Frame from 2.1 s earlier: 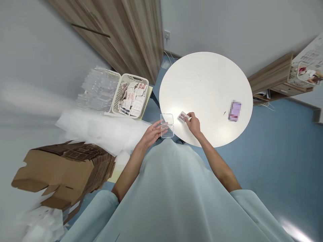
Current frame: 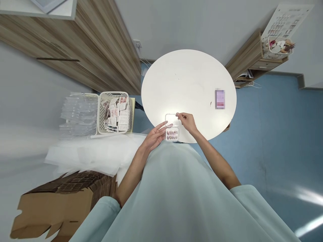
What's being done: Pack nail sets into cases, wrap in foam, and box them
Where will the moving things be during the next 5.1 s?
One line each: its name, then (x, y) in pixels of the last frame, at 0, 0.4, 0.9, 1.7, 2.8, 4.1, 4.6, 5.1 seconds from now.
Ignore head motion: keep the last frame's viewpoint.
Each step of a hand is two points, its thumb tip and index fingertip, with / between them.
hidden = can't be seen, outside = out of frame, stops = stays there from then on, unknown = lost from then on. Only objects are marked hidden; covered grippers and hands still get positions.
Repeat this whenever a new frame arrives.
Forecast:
clear plastic hinged case: (172, 128) (169, 129) (172, 129) (173, 128) (164, 126) stops
card of pink press-on nails: (172, 134) (170, 133) (172, 130) (173, 128) (164, 126) stops
white foam sheet: hidden hidden hidden hidden hidden (92, 161) (79, 167) (114, 136)
left hand: (166, 129)/(168, 121) (164, 126)/(167, 123) (166, 126)/(169, 122) (167, 128)/(167, 124) (160, 130)/(160, 128) (93, 158)/(89, 156) (61, 169)/(62, 162) (99, 144)/(101, 135)
right hand: (176, 112)/(176, 119) (175, 119)/(174, 119) (177, 135)/(176, 132) (177, 132)/(179, 137) (169, 130)/(168, 132) (100, 153)/(104, 152) (79, 160)/(85, 154) (120, 136)/(125, 123)

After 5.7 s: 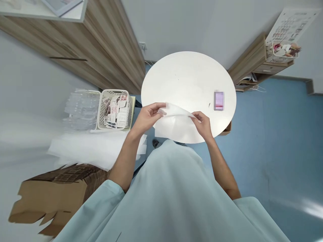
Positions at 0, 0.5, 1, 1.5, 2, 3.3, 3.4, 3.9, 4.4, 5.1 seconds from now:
clear plastic hinged case: (160, 126) (160, 126) (160, 126) hidden hidden (163, 125) (166, 124) (179, 125) (179, 125) hidden
card of pink press-on nails: (160, 126) (160, 126) (160, 126) hidden hidden (163, 125) (166, 124) (179, 125) (179, 125) hidden
white foam sheet: (176, 122) (189, 117) (183, 119) (175, 112) (178, 112) (184, 121) (184, 121) (185, 123) (181, 117) (178, 119)
left hand: (166, 113)/(167, 106) (179, 111)/(174, 110) (178, 118)/(175, 122) (173, 116)/(174, 120) (168, 116)/(167, 116) (161, 130)/(164, 121) (164, 129)/(165, 119) (177, 129)/(180, 120) (178, 127)/(179, 120) (173, 124)/(173, 126)
right hand: (191, 116)/(190, 117) (203, 115)/(201, 118) (195, 118)/(195, 117) (173, 123)/(172, 121) (186, 114)/(185, 114) (194, 123)/(196, 123) (194, 125)/(197, 124) (197, 130)/(197, 131) (186, 127)/(185, 128) (177, 128)/(177, 129)

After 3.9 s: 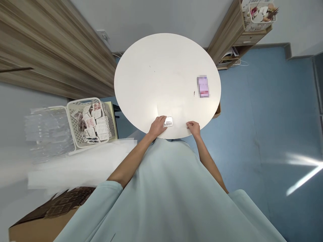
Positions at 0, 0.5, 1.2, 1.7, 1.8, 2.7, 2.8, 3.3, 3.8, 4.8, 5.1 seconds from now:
white foam sheet: (174, 118) (168, 114) (165, 116) (165, 116) (166, 116) (165, 117) (165, 117) (164, 113) (164, 112) (164, 116) (165, 115)
left hand: (166, 127)/(168, 117) (167, 125)/(166, 117) (161, 122)/(162, 124) (160, 122)/(161, 123) (160, 122)/(161, 120) (165, 132)/(169, 124) (166, 131)/(168, 123) (161, 119)/(160, 119) (160, 117)/(165, 112) (162, 119)/(161, 122) (163, 117)/(159, 118)
right hand: (187, 123)/(187, 124) (174, 124)/(174, 125) (166, 125)/(166, 127) (170, 123)/(171, 123) (170, 123)/(171, 123) (175, 129)/(169, 122) (175, 128)/(169, 122) (170, 118)/(170, 118) (167, 120)/(164, 113) (169, 117)/(170, 121) (170, 115)/(169, 110)

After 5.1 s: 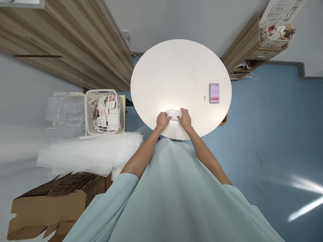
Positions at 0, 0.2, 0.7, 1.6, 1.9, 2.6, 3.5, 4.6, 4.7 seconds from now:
white foam sheet: (174, 115) (172, 114) (167, 119) (157, 124) stops
brown cardboard mailer box: hidden hidden hidden hidden hidden (63, 216) outside (174, 117) (180, 114)
left hand: (171, 117)/(168, 117) (171, 117)/(165, 115) (164, 123)/(161, 120) (152, 129)/(150, 125) (122, 157)/(120, 151) (79, 212)/(87, 202) outside (175, 132)/(185, 127) (180, 130)/(189, 125)
right hand: (179, 116)/(179, 111) (179, 116)/(175, 111) (169, 127)/(169, 121) (158, 133)/(159, 125) (138, 149)/(138, 138) (86, 210)/(80, 203) (90, 212)/(91, 206) (198, 124)/(196, 126) (202, 123)/(200, 124)

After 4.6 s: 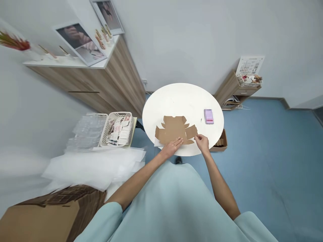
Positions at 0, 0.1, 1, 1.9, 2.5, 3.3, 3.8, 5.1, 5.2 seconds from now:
brown cardboard mailer box: (175, 131) (180, 131) (183, 129) (183, 132) (183, 131) (184, 131) stops
left hand: (175, 145)/(184, 141) (180, 145)/(188, 141) (175, 143)/(177, 142) (174, 139)/(173, 133) (169, 137)/(169, 132) (177, 138)/(175, 137) (175, 139)/(174, 139) stops
right hand: (195, 137)/(194, 139) (199, 137)/(197, 139) (188, 130)/(189, 123) (186, 145)/(188, 129) (187, 141)/(188, 129) (186, 144)/(188, 129) (188, 141)/(190, 130) (195, 138)/(194, 140) (195, 139)/(194, 139)

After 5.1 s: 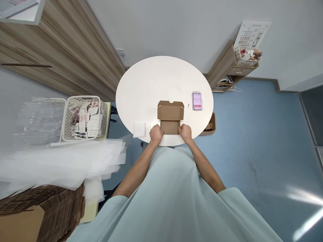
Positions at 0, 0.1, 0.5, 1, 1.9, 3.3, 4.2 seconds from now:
white foam sheet: (140, 130) (140, 130) (140, 130) (140, 129) (170, 127) (170, 124) (170, 124)
left hand: (160, 130)/(160, 130) (160, 130)/(160, 130) (161, 130)/(160, 131) (143, 133)/(135, 132) (168, 125)/(165, 120) (159, 117)/(153, 110) (162, 120)/(159, 110)
right hand: (180, 127)/(179, 130) (181, 128)/(180, 129) (181, 127)/(181, 128) (182, 129)/(183, 133) (174, 126)/(176, 119) (180, 113)/(182, 108) (182, 119)/(182, 111)

